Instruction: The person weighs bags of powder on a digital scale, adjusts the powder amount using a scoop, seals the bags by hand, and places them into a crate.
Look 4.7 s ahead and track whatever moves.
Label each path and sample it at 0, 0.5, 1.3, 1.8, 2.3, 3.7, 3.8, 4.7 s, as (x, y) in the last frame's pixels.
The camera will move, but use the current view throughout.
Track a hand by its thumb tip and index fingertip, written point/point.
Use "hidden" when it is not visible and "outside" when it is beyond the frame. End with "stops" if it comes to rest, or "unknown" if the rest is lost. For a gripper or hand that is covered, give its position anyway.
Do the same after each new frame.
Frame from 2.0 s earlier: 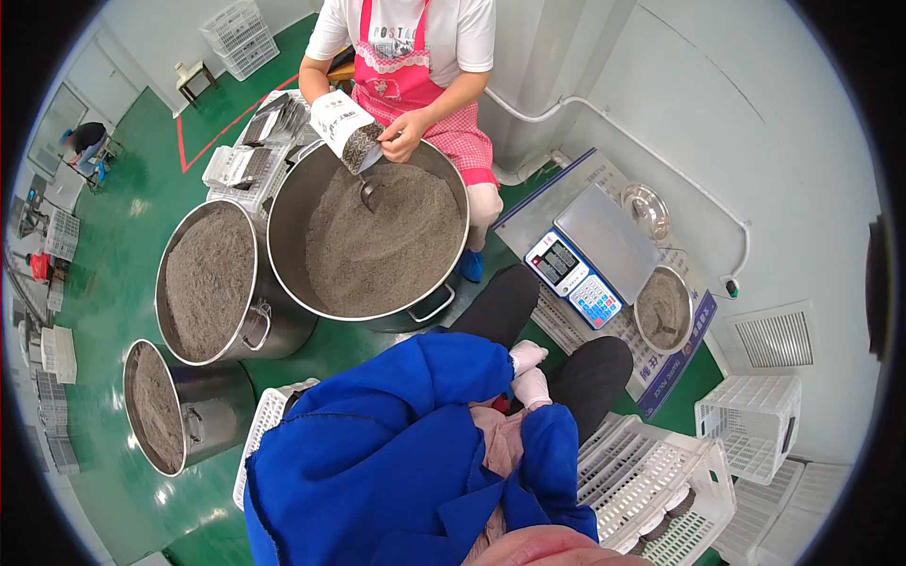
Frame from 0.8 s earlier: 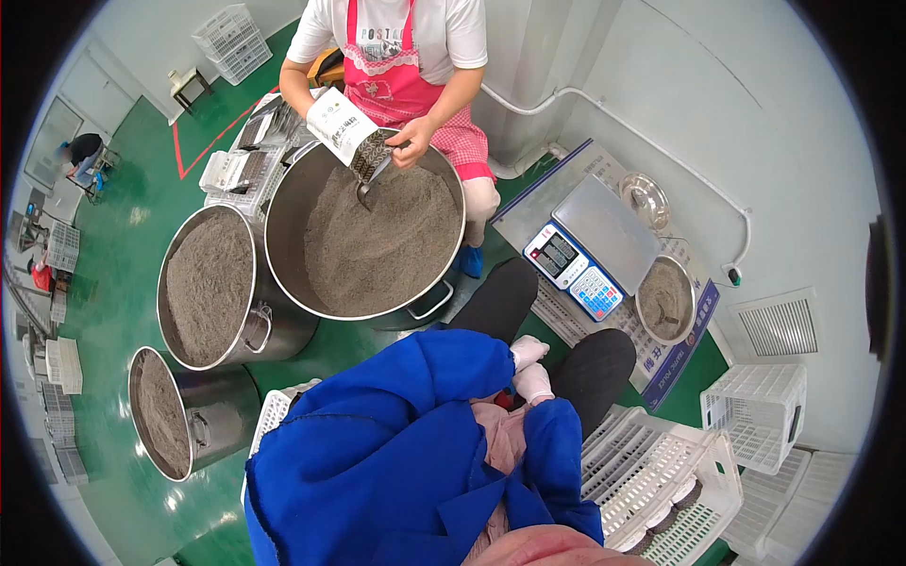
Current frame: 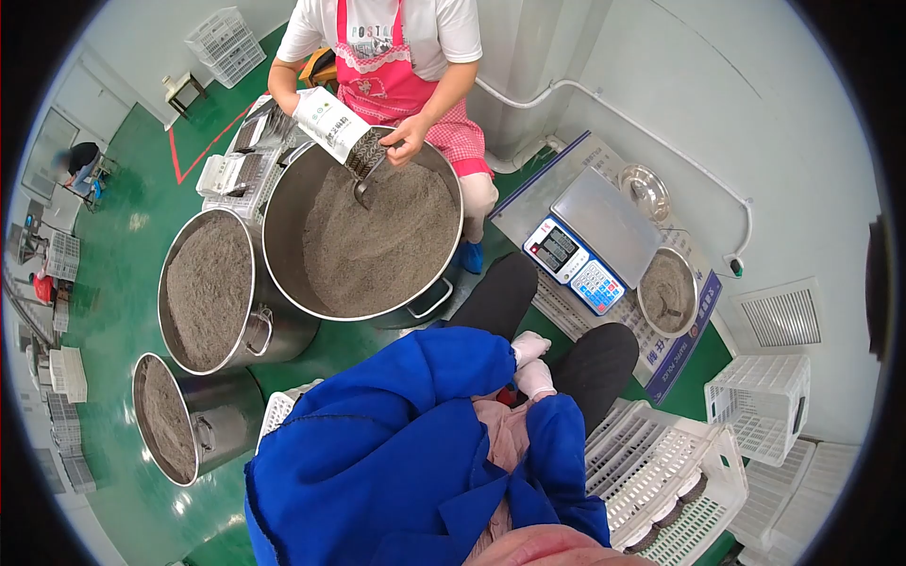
right hand: (512, 367)/(517, 368) (513, 370)/(515, 370) (513, 366)/(515, 367) (513, 365)/(515, 367) (516, 368)/(515, 367) (514, 368)/(513, 366) (515, 363)/(514, 361) (551, 336)/(537, 332)

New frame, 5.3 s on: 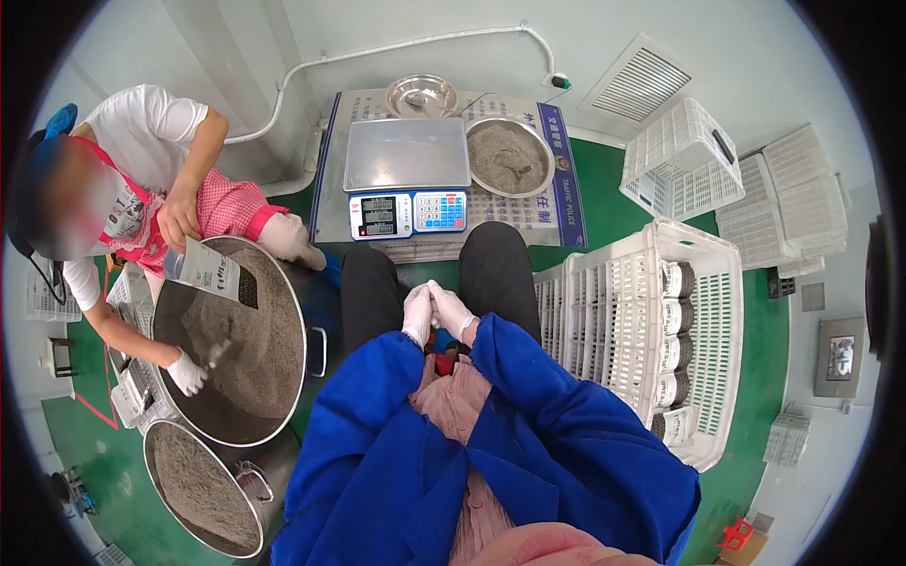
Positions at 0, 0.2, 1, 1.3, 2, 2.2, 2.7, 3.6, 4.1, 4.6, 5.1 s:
small metal scoop: (520, 173) (520, 173) (520, 173) (520, 173) (520, 173) (520, 173) (520, 173) (520, 173) (520, 173) (516, 170) (506, 150)
left hand: (425, 285)/(434, 288) (427, 286)/(437, 291) (425, 287)/(433, 289) (424, 286)/(432, 289) (426, 287)/(435, 292) (425, 288)/(435, 293) (423, 288)/(434, 294) (420, 289)/(431, 294) (408, 279)/(413, 284) (422, 279)/(436, 285) (430, 277)/(441, 285)
right hand: (431, 280)/(421, 301) (431, 281)/(426, 306) (424, 284)/(421, 305) (425, 284)/(416, 301) (424, 286)/(418, 303) (424, 286)/(419, 306) (424, 286)/(418, 305) (423, 289)/(418, 306) (484, 229)/(486, 211) (517, 168)/(519, 165) (515, 146)/(514, 144)

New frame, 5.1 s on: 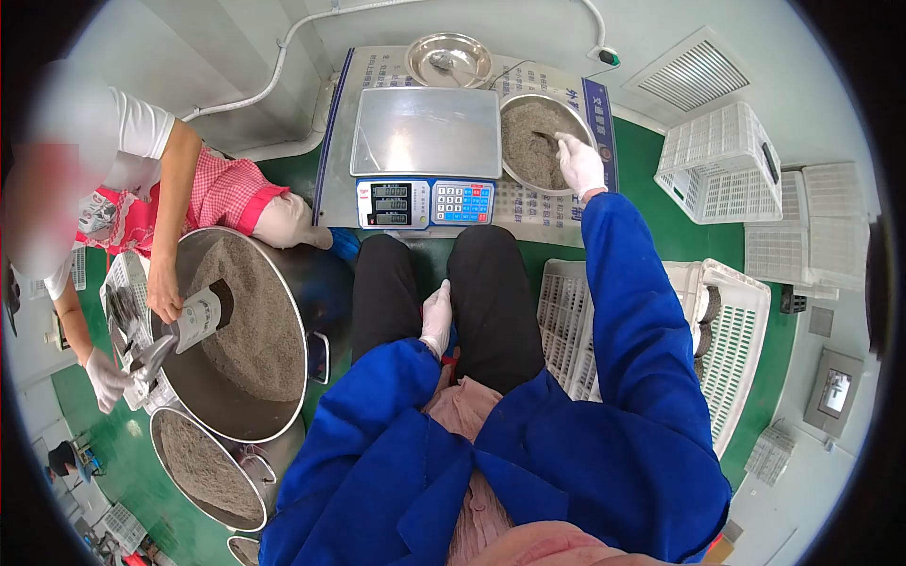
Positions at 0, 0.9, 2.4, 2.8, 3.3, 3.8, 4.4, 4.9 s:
small metal scoop: (546, 137) (553, 141) (566, 136) (552, 167) (573, 112) (559, 155) (394, 67) (386, 86)
right hand: (561, 141)/(559, 137) (581, 140)/(572, 140) (580, 130)/(580, 129) (583, 157)/(572, 159) (626, 123)/(608, 122) (574, 142)/(568, 138) (410, 6)/(407, 20) (394, 37)/(388, 56)

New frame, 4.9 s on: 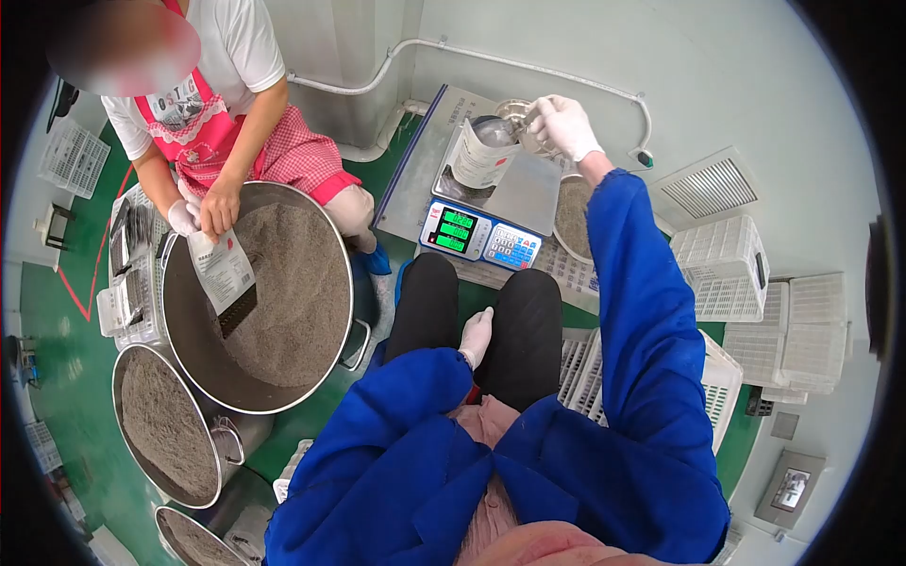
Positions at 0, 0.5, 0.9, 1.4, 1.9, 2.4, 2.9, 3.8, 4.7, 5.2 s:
small metal scoop: (494, 132) (564, 145) (576, 233) (588, 237) stops
white and dark printed pouch: (481, 156) (481, 156) (482, 142) (496, 158) (576, 329) (585, 333) (571, 333) (571, 345) (726, 445) (646, 480)
left hand: (488, 309)/(495, 316) (484, 306)/(490, 309) (519, 168)/(502, 153) (525, 185)/(517, 181) (594, 350)/(602, 345) (594, 360)/(610, 358) (575, 357)/(590, 344) (586, 372)/(607, 369) (534, 304)/(535, 301) (490, 305)/(492, 302)
right hand: (543, 102)/(530, 113) (624, 156)/(609, 156) (597, 233)/(599, 233) (626, 265)/(627, 251) (685, 320)/(686, 302) (638, 372)/(640, 352) (622, 368)/(623, 359) (635, 392)/(641, 391) (750, 474)/(749, 465) (665, 487)/(672, 499)

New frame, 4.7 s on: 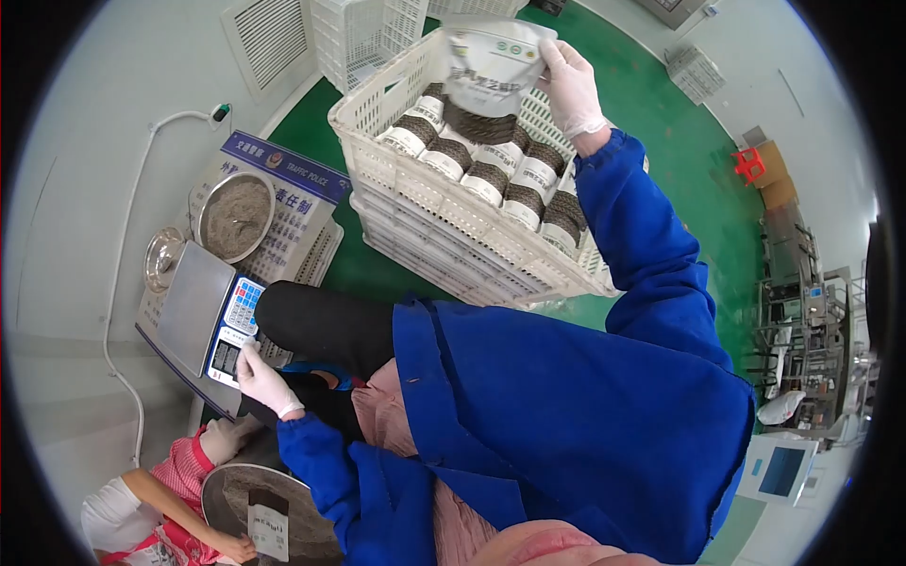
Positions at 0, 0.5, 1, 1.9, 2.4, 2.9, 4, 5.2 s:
white and dark printed pouch: (490, 78) (551, 166) (550, 159) hidden hidden hidden hidden hidden
left hand: (248, 346)/(251, 338) (274, 358)/(276, 351) (293, 353)/(294, 349) (240, 358)/(215, 372) (229, 274)/(199, 283) (170, 309)/(152, 328) (215, 312)/(219, 305) (193, 356)/(181, 357)
right hand: (542, 43)/(530, 43) (564, 147)/(586, 138) (532, 162)/(559, 151) (340, 132)/(340, 100) (334, 137)/(329, 104) (333, 137)/(319, 107) (334, 137)/(325, 111) (263, 252)/(224, 242)

